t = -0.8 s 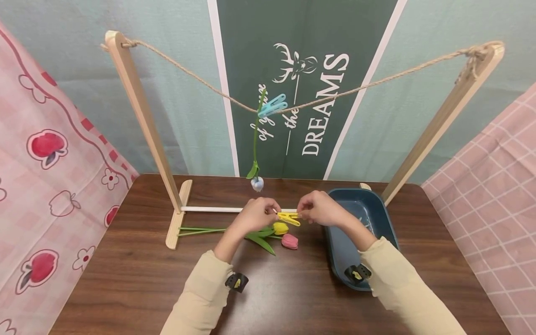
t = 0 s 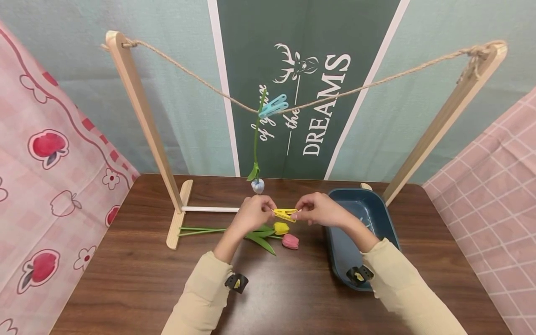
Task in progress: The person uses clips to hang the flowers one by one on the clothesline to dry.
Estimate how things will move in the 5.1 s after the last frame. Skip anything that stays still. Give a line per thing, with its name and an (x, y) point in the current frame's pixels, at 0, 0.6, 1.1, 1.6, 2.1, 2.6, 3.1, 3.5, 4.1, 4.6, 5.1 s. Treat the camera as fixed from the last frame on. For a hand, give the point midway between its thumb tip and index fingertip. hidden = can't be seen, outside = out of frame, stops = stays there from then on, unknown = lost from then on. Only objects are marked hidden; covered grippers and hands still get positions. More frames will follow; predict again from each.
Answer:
yellow clothespin: (286, 215) (287, 213) (287, 212) (287, 209) (288, 209) (290, 210) (292, 210) (293, 211) (295, 211) stops
left hand: (280, 214) (281, 216) (281, 217) (281, 216) (281, 216) (275, 215) (270, 216) (264, 217) (255, 218) (238, 221) (228, 227)
right hand: (300, 218) (301, 218) (302, 215) (301, 212) (304, 211) (305, 211) (308, 212) (310, 211) stops

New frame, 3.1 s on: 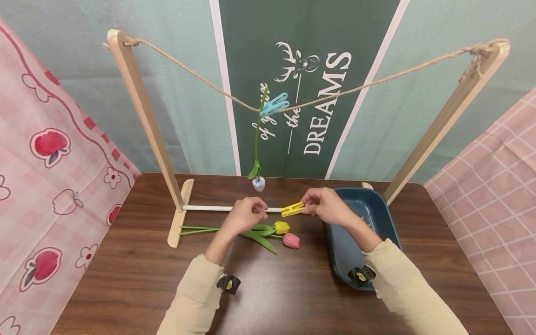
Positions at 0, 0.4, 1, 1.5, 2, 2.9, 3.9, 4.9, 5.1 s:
yellow clothespin: (293, 209) (294, 210) (296, 210) (296, 210) (299, 208) (301, 212) (302, 211) stops
yellow tulip: (254, 227) (254, 227) (254, 227) (254, 227) (254, 227) (243, 227) (241, 214) (240, 192) (241, 190)
left hand: (271, 215) (265, 216) (256, 217) (239, 220) (229, 225) (229, 234) (234, 210) (243, 193) (242, 191)
right hand: (309, 211) (311, 210) (313, 210) (313, 210) (315, 210) (318, 213) stops

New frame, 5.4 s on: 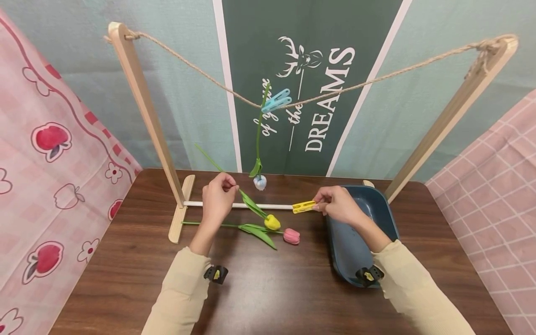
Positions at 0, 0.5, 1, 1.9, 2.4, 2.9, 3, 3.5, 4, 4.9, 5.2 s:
yellow clothespin: (305, 207) (305, 206) (306, 206) (308, 207) (308, 208) (309, 208) (309, 208) (310, 208) (312, 208) (314, 187) (314, 176)
yellow tulip: (239, 189) (239, 188) (244, 185) (265, 181) (276, 170) (285, 159) (285, 157) (287, 149) (287, 145) stops
left hand: (239, 186) (240, 187) (246, 185) (269, 181) (281, 172) (288, 160) (289, 159) (290, 150) (291, 146) stops
right hand: (322, 208) (321, 207) (323, 207) (324, 208) (325, 208) (326, 209) (326, 208) (328, 209) (328, 208) (333, 186) (334, 175)

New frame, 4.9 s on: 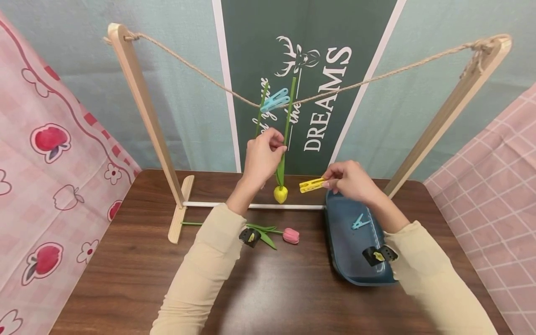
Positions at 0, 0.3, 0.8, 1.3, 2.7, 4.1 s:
yellow clothespin: (312, 185) (313, 174) (311, 153) (314, 132) (310, 92) (304, 108)
right hand: (332, 184) (332, 173) (331, 151) (335, 127) (334, 85) (326, 98)

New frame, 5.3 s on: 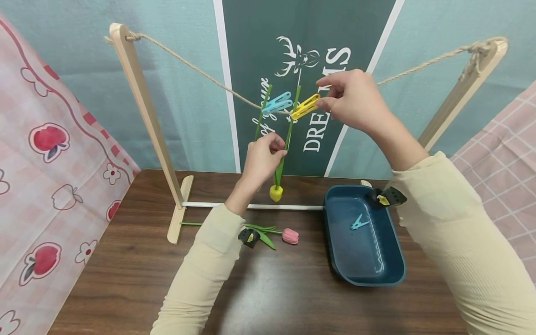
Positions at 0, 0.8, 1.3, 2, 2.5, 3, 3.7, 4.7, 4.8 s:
left hand: (290, 148) (289, 148) (285, 151) (275, 161) (263, 174) (250, 182) (236, 195) (230, 208) (230, 209)
right hand: (324, 93) (330, 111) (331, 123) (339, 155) (354, 174) (370, 186) (373, 210) (367, 215) (366, 215)

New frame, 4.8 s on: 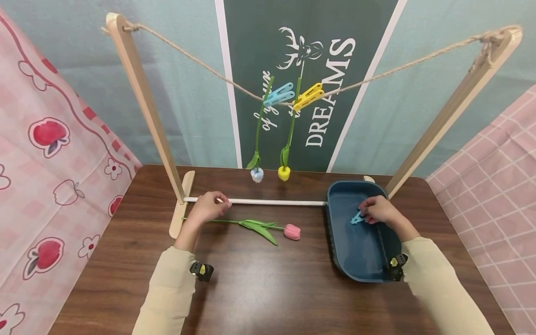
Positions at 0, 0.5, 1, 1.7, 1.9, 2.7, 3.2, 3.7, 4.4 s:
left hand: (232, 205) (231, 208) (230, 208) (228, 209) (227, 210) (224, 219) stops

